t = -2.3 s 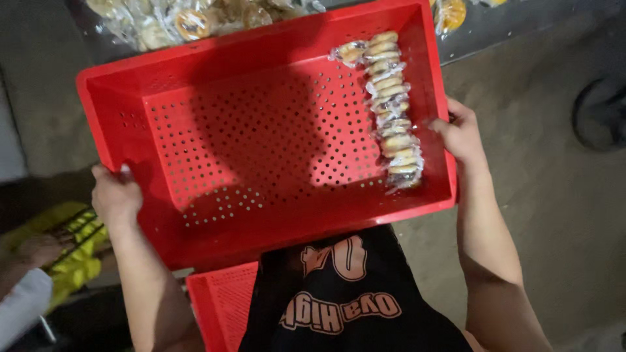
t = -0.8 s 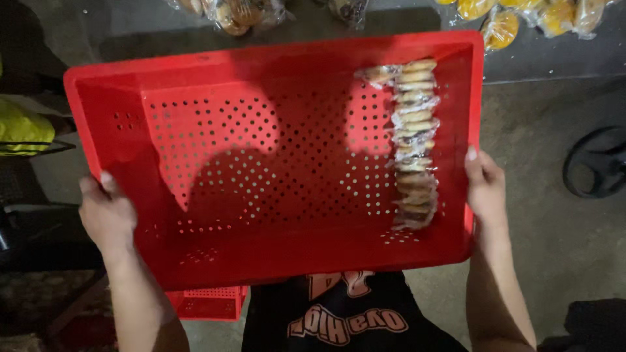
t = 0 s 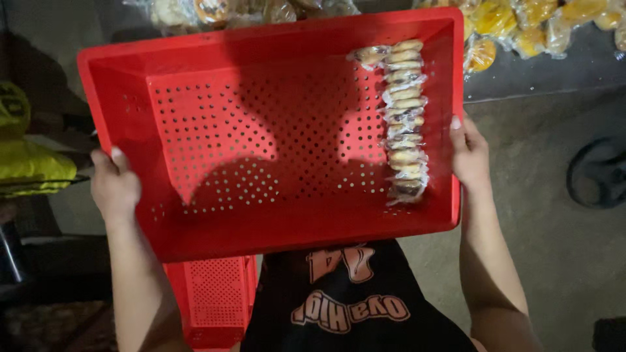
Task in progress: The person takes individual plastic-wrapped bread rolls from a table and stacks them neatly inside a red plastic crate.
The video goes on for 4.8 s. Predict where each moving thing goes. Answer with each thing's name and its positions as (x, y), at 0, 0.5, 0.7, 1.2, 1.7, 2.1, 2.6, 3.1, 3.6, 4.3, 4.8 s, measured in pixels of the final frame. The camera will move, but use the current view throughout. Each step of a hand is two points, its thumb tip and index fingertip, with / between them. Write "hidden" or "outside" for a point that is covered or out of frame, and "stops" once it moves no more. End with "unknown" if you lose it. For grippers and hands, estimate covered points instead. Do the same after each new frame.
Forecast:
bunch of wrapped bread rolls: hidden hidden hidden hidden hidden (312, 10) outside outside (364, 91) (371, 72) (377, 69)
bunch of wrapped bread rolls: hidden hidden hidden hidden outside outside outside outside (375, 145) (375, 91) (377, 94)
left hand: (118, 150)/(108, 156) outside outside outside outside outside (335, 10)/outside outside (372, 86)/(364, 63) (362, 68)/(357, 52) (378, 123)/(368, 66)
right hand: (454, 122)/(448, 116) outside outside outside outside outside outside outside (375, 161)/(377, 128) (393, 101)/(393, 61) (398, 87)/(396, 50)

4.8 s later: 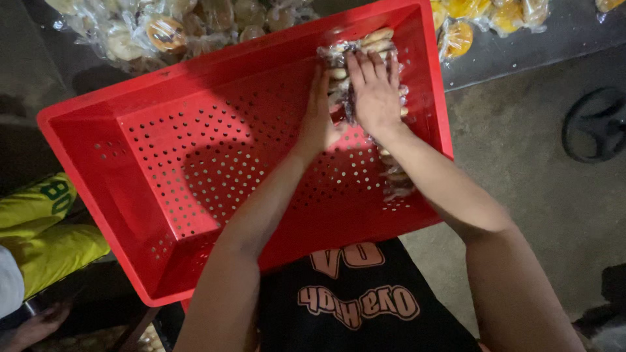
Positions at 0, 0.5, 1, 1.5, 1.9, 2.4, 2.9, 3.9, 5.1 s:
bunch of wrapped bread rolls: (337, 72) (338, 70) (336, 76) (339, 74) (339, 70) hidden hidden (322, 70) (322, 70)
bunch of wrapped bread rolls: (342, 98) (343, 99) (342, 115) (348, 136) (340, 95) (335, 98) (330, 101) (326, 91) (326, 91)
bunch of wrapped bread rolls: hidden hidden hidden hidden hidden hidden hidden (144, 38) outside
left hand: (349, 125)/(327, 71) (344, 111)/(329, 67) (333, 97)/(314, 58) (333, 98)/(321, 65) (332, 127)/(320, 75) (344, 105)/(317, 59) (336, 90)/(316, 53) (147, 19)/(133, 13) outside
right hand: (362, 87)/(353, 51) (354, 100)/(357, 76) (346, 130)/(349, 104) (357, 136)/(353, 125) (353, 107)/(351, 93) (326, 73)/(333, 40) (342, 107)/(327, 92) (338, 104)/(321, 77) (336, 107)/(322, 75)

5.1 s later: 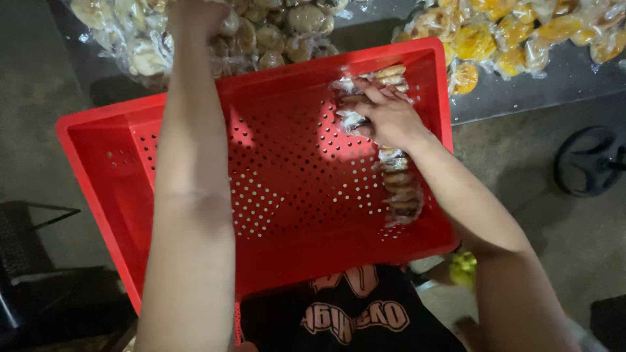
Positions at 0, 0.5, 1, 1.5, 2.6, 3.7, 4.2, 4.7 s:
bunch of wrapped bread rolls: (223, 20) (228, 28) (237, 25) hidden (360, 139) (352, 140) (358, 143) (358, 143)
bunch of wrapped bread rolls: hidden hidden hidden hidden hidden (142, 40) (156, 60) (154, 72)
left hand: (225, 16)/(206, 6) (233, 23)/(208, 12) (244, 27)/outside unknown
right hand: (358, 136)/(347, 105) (362, 135)/(350, 106) (358, 136)/(348, 107) (368, 137)/(353, 102) (367, 157)/(360, 141) (368, 157)/(353, 133) (365, 111)/(353, 88) (403, 20)/outside

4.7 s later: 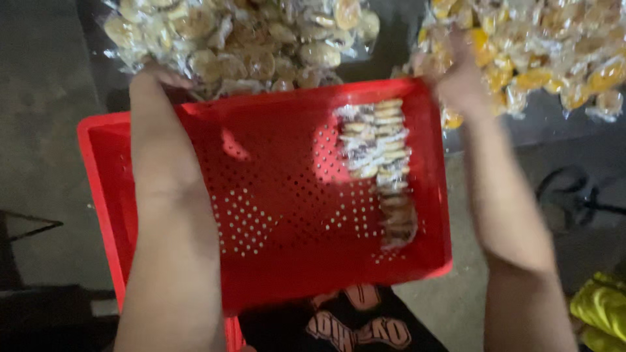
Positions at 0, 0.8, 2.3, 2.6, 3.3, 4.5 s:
bunch of wrapped bread rolls: (174, 86) (174, 82) (223, 77) (224, 72) (246, 103) (368, 155)
single wrapped bread roll: hidden (431, 66) (377, 30) hidden hidden hidden
left hand: (193, 89)/(158, 53) (189, 87)/(148, 54) (234, 79)/(198, 56) (233, 81)/(199, 51) (250, 101)/(241, 78) (335, 138)/(337, 116)
right hand: (420, 61)/(438, 24) (404, 62)/(432, 28) (374, 15)/(381, 1) outside (349, 86)/(342, 76) (408, 182)/(398, 160)

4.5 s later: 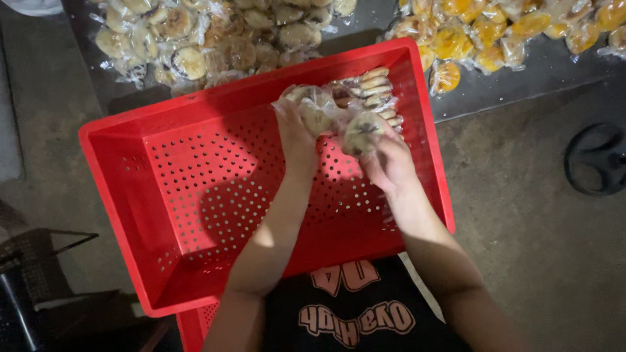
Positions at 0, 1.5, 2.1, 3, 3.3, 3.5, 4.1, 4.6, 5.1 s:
bunch of wrapped bread rolls: (328, 117) (355, 177) (354, 168) (355, 158) (355, 153) (355, 156) stops
bunch of wrapped bread rolls: hidden hidden hidden hidden hidden (298, 9) (332, 70) (381, 137) (361, 180)
left hand: (291, 104)/(296, 85) (346, 170)/(355, 160) (363, 188)/(339, 142) (335, 119)/(335, 107) (300, 12)/outside (295, 8)/(298, 0) (323, 96)/(324, 59) (351, 116)/(339, 88) (334, 10)/outside
right hand: (368, 137)/(356, 116) (369, 213)/(360, 199) (364, 183)/(357, 154) (364, 164)/(360, 139) (361, 163)/(361, 132) (359, 162)/(363, 133) (382, 71)/(333, 76) (387, 136)/(376, 117) (377, 175)/(373, 149)

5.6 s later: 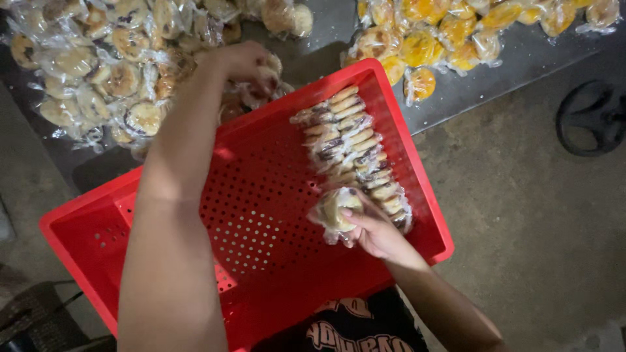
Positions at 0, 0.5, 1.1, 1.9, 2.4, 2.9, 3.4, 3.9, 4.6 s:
bunch of wrapped bread rolls: (338, 212) (319, 219) (359, 185) (464, 185) (409, 232) (375, 244) (366, 235) stops
bunch of wrapped bread rolls: (264, 73) (265, 67) (254, 51) (341, 222) (363, 223) (357, 210) stops
left hand: (269, 90)/(266, 66) (266, 91)/(257, 42) (257, 53)/(206, 16) (354, 236)/(332, 187) (372, 229)/(366, 208) (368, 213)/(354, 184) (335, 204)/(302, 178) (317, 167)/(284, 155) (306, 129)/(280, 118)
right hand: (346, 214)/(337, 190) (325, 225)/(317, 195) (373, 203)/(362, 171) (466, 206)/(468, 176) (413, 250)/(409, 221) (388, 253)/(367, 240) (420, 186)/(435, 162) (407, 188)/(408, 160) (407, 181)/(404, 158)

